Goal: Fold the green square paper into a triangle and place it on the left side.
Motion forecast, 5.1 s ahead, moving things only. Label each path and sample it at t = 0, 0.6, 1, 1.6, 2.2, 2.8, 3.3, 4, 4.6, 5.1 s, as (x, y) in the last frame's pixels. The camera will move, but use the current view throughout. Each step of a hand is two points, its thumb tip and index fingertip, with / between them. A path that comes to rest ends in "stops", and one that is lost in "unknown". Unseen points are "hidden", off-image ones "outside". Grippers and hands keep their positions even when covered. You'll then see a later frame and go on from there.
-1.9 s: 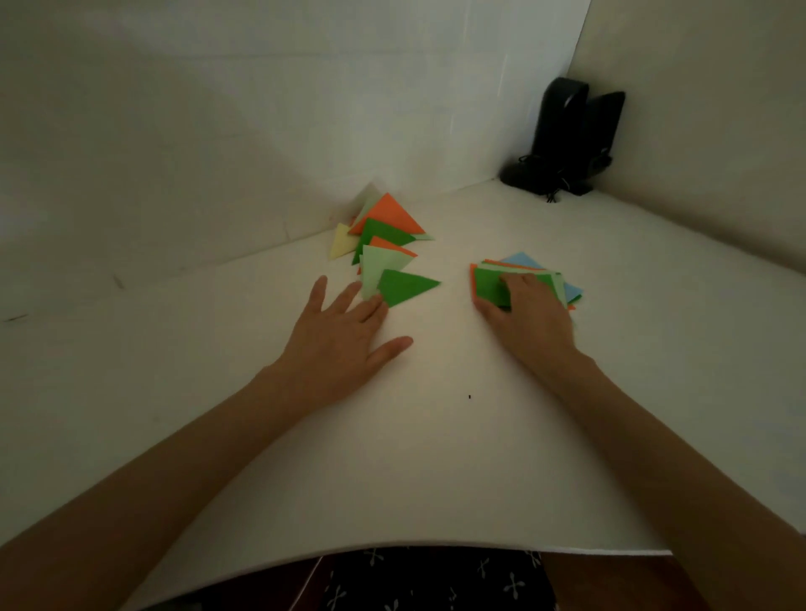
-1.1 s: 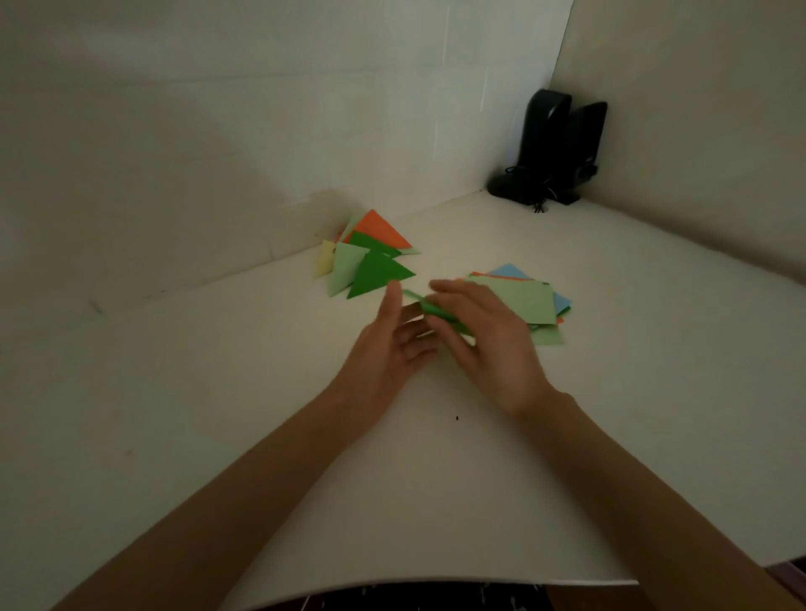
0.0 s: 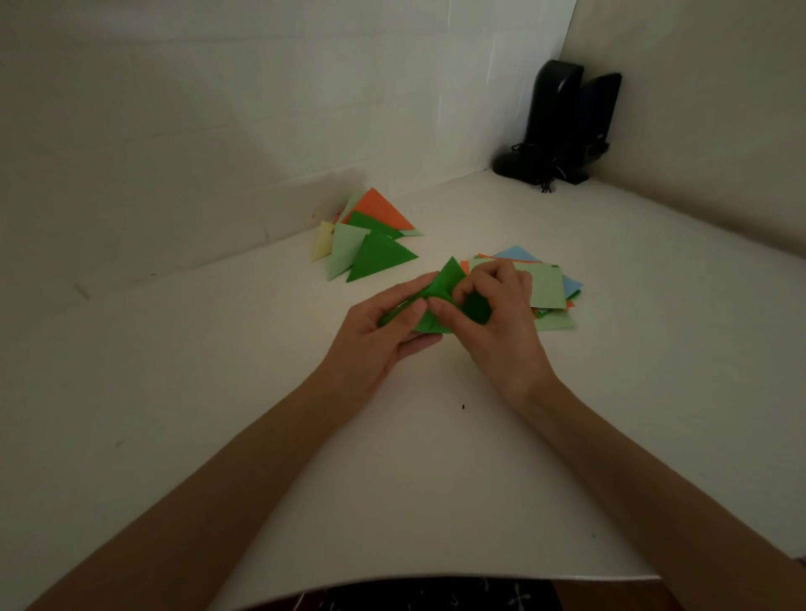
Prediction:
green square paper: (441, 300) (450, 308) (448, 309) (458, 294) (458, 294) (442, 314) (454, 272) (447, 253) (415, 295) (404, 274)
left hand: (425, 305)/(439, 273) (422, 307)/(441, 286) (416, 307)/(417, 294) (408, 298)/(413, 283) (400, 284)/(409, 278) (414, 307)/(406, 319) (413, 293)/(417, 305) (410, 270)/(416, 293) (401, 292)/(413, 298) (386, 287)/(396, 294)
right hand: (428, 302)/(451, 309) (427, 304)/(438, 287) (440, 296)/(442, 289) (450, 284)/(457, 273) (453, 279)/(460, 271) (436, 290)/(442, 281) (411, 325)/(416, 339) (470, 269)/(479, 291) (432, 302)/(435, 292) (436, 323)/(413, 299)

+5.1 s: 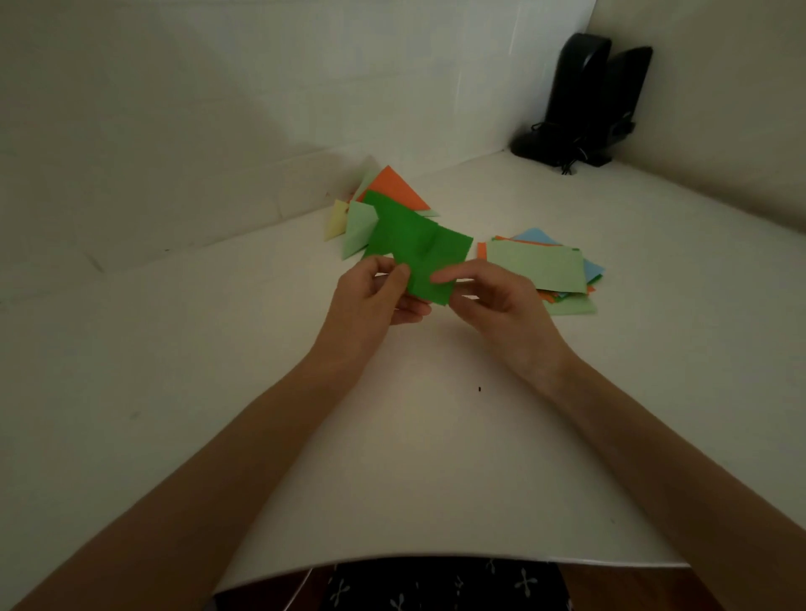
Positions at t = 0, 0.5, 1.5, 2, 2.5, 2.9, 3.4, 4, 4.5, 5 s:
green square paper: (422, 252) (447, 239) (455, 251) (438, 261) (440, 264) (445, 273) (462, 245) (462, 261) (448, 302) (434, 307)
left hand: (403, 266)/(413, 273) (427, 274)/(429, 276) (444, 286)/(448, 263) (394, 279)/(414, 266) (397, 279)/(416, 270) (401, 286)/(419, 278) (427, 281)/(434, 267) (422, 279)/(424, 272) (423, 303)/(416, 295) (417, 351)/(406, 334)
right hand: (453, 304)/(431, 278) (449, 281)/(462, 286) (457, 273)/(475, 277) (480, 305)/(445, 267) (459, 316)/(446, 232) (453, 297)/(454, 282) (462, 271)/(456, 258) (458, 280)/(488, 261) (452, 305)/(467, 266) (456, 300)/(464, 289)

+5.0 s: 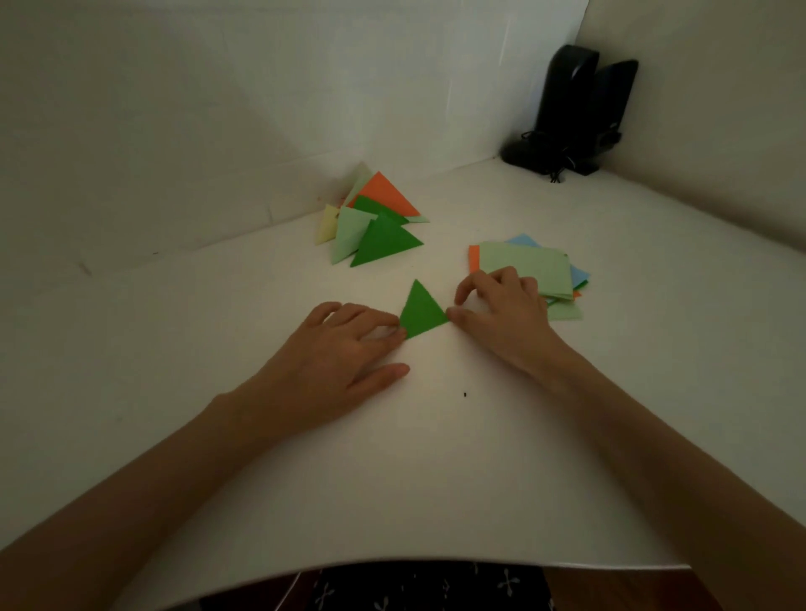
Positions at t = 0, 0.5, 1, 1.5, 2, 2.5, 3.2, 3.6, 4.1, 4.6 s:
green square paper: (422, 312) (417, 318) (422, 322) (421, 334) (415, 321) (415, 323) (416, 308) stops
left hand: (404, 356)/(394, 339) (393, 355)/(373, 355) (386, 337)/(399, 337) (372, 360)/(395, 349) (393, 353)/(392, 335) (392, 337)/(390, 340) (391, 322)/(380, 323) (390, 337)/(391, 342) (411, 344)/(394, 327) (390, 324)/(384, 324)
right hand: (444, 306)/(451, 295) (468, 308)/(414, 300) (445, 294)/(416, 301) (423, 291)/(432, 294) (414, 358)/(411, 327) (411, 367)/(400, 327) (408, 311)/(426, 310) (407, 318)/(430, 289) (434, 344)/(416, 303) (411, 331)/(415, 313)

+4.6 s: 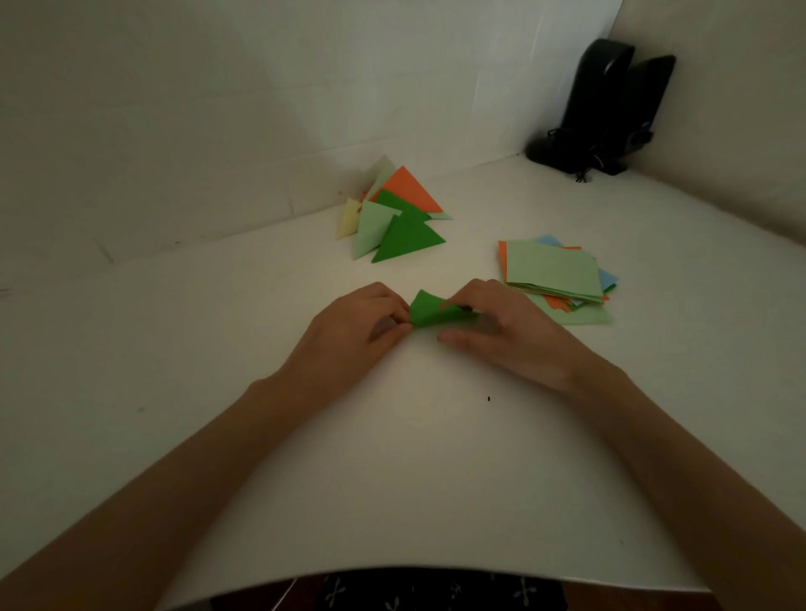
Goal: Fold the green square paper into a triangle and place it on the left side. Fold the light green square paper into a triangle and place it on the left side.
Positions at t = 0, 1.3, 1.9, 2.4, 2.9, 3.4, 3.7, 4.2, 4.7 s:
green square paper: (436, 311) (435, 313) (443, 303) (453, 311) (413, 281) (401, 237) (405, 219) stops
light green square paper: (553, 268) (553, 268) (553, 268) (553, 268) (553, 268) (553, 268) (553, 268) (485, 250) (426, 286)
left hand: (413, 323)/(406, 323) (413, 299)/(403, 304) (415, 297)/(413, 308) (425, 310)/(428, 316) (392, 288)/(394, 281) (389, 259)/(396, 246) (388, 240)/(386, 227) (430, 221)/(449, 254) (405, 263)/(436, 251)
right hand: (435, 331)/(438, 313) (437, 299)/(428, 292) (448, 275)/(442, 287) (440, 284)/(441, 290) (431, 298)/(429, 261) (437, 265)/(412, 261) (466, 255)/(470, 226) (487, 248)/(482, 235) (423, 321)/(415, 304)

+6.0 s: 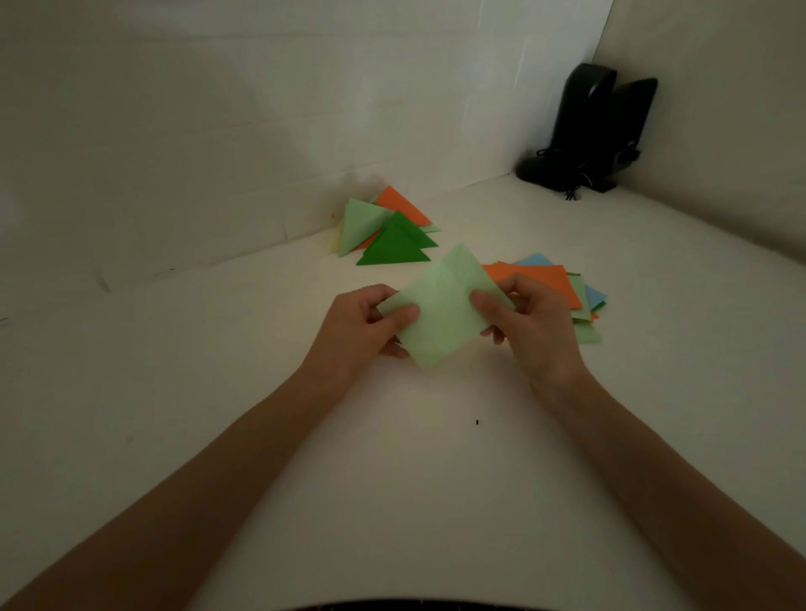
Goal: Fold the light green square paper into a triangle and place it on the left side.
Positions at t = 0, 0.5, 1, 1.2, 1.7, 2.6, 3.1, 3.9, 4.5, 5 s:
light green square paper: (443, 306) (442, 281) (446, 291) (435, 283) (444, 299) (456, 325) (465, 311) (474, 294) (465, 306) (451, 341)
left hand: (414, 310)/(417, 306) (406, 300)/(425, 282) (434, 313)/(433, 285) (412, 291)/(415, 280) (419, 310)/(425, 272) (429, 318)/(441, 281) (414, 307)/(418, 292) (404, 290)/(407, 279) (415, 308)/(420, 296) (431, 315)/(419, 318)
right hand: (472, 292)/(480, 298) (449, 303)/(443, 303) (448, 294)/(445, 297) (459, 294)/(462, 288) (450, 297)/(456, 307) (454, 301)/(451, 301) (467, 289)/(470, 293) (484, 276)/(487, 270) (471, 285)/(476, 285) (441, 317)/(446, 316)

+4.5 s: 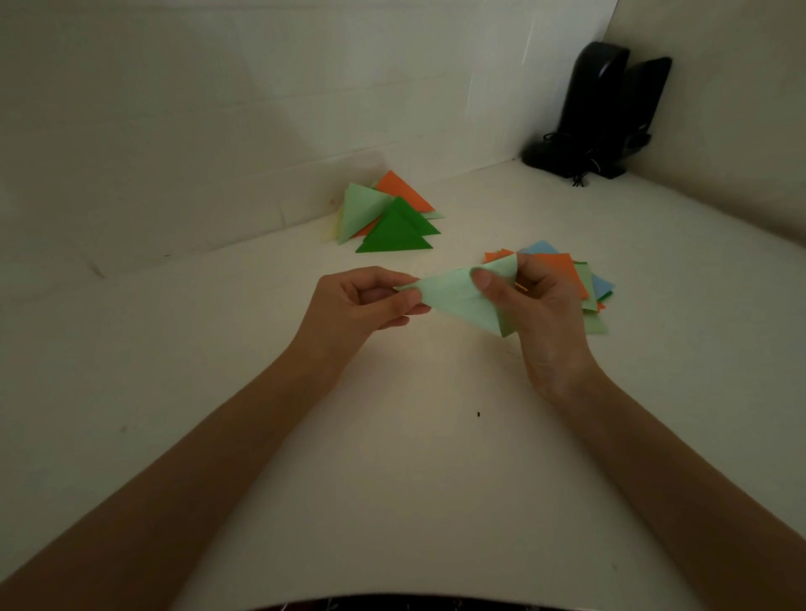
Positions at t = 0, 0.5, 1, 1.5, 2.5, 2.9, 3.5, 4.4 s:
light green square paper: (467, 295) (452, 331) (443, 271) (458, 273) (439, 287) (439, 284) (442, 275) (407, 273)
left hand: (415, 297)/(421, 284) (432, 304)/(419, 307) (413, 273)/(411, 292) (421, 282)/(419, 293) (422, 288)/(420, 301) (415, 279)/(405, 309) (414, 271)/(409, 300) (394, 276)/(412, 280)
right hand: (473, 273)/(478, 274) (442, 306)/(447, 305) (490, 250)/(490, 240) (414, 324)/(415, 335) (450, 304)/(447, 307) (452, 296)/(448, 302) (438, 306)/(448, 322) (430, 314)/(452, 270)

